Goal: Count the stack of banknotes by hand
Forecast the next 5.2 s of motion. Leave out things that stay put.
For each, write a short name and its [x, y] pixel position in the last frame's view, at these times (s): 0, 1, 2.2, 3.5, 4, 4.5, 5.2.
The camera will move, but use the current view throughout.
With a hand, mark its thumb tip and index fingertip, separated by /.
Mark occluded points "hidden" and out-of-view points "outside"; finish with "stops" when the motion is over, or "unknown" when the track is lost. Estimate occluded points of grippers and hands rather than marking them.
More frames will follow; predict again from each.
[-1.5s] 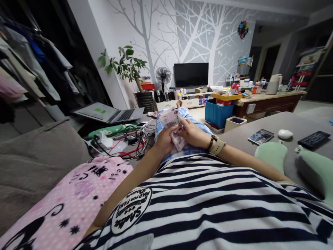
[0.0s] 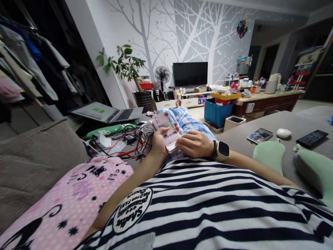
stack of purple banknotes: [169, 129] [169, 130] [170, 129] [182, 123] [184, 125] stops
right hand: [177, 147]/[177, 148] [175, 150]/[175, 139] [173, 150]/[175, 141] [182, 121]/[179, 119] [182, 121]/[181, 123] [184, 119]/[184, 126] [183, 115]/[181, 121]

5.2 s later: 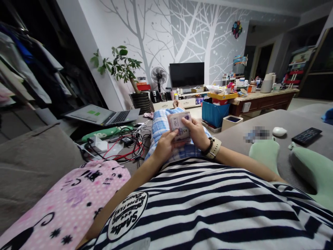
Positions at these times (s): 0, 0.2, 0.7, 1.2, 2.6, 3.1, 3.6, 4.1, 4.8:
stack of purple banknotes: [180, 126] [174, 127] [170, 125] [168, 128] [172, 127] [173, 131] stops
left hand: [178, 129]/[178, 129] [172, 128]/[174, 128] [168, 122]/[170, 121] [165, 126]/[165, 124] [167, 128]/[171, 123] [175, 130]/[174, 123] [170, 123]/[175, 120] unknown
right hand: [178, 116]/[177, 123] [177, 119]/[180, 122] [166, 140]/[171, 121] [165, 123]/[174, 124] [176, 121]/[183, 131] [176, 119]/[186, 127] [176, 121]/[184, 129] [175, 122]/[184, 130] [176, 121]/[186, 125]

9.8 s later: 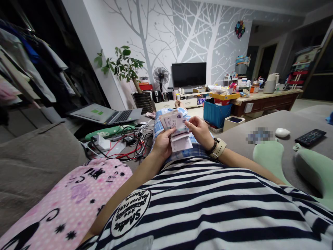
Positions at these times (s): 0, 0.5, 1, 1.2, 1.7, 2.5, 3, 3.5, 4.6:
left hand: [177, 129]/[176, 121] [173, 124]/[177, 119] [174, 124]/[178, 120] [175, 125]/[178, 120] [176, 123]/[179, 119] [174, 122]/[177, 118] [177, 129]/[177, 121] [174, 124]/[178, 120] [175, 125]/[178, 119]

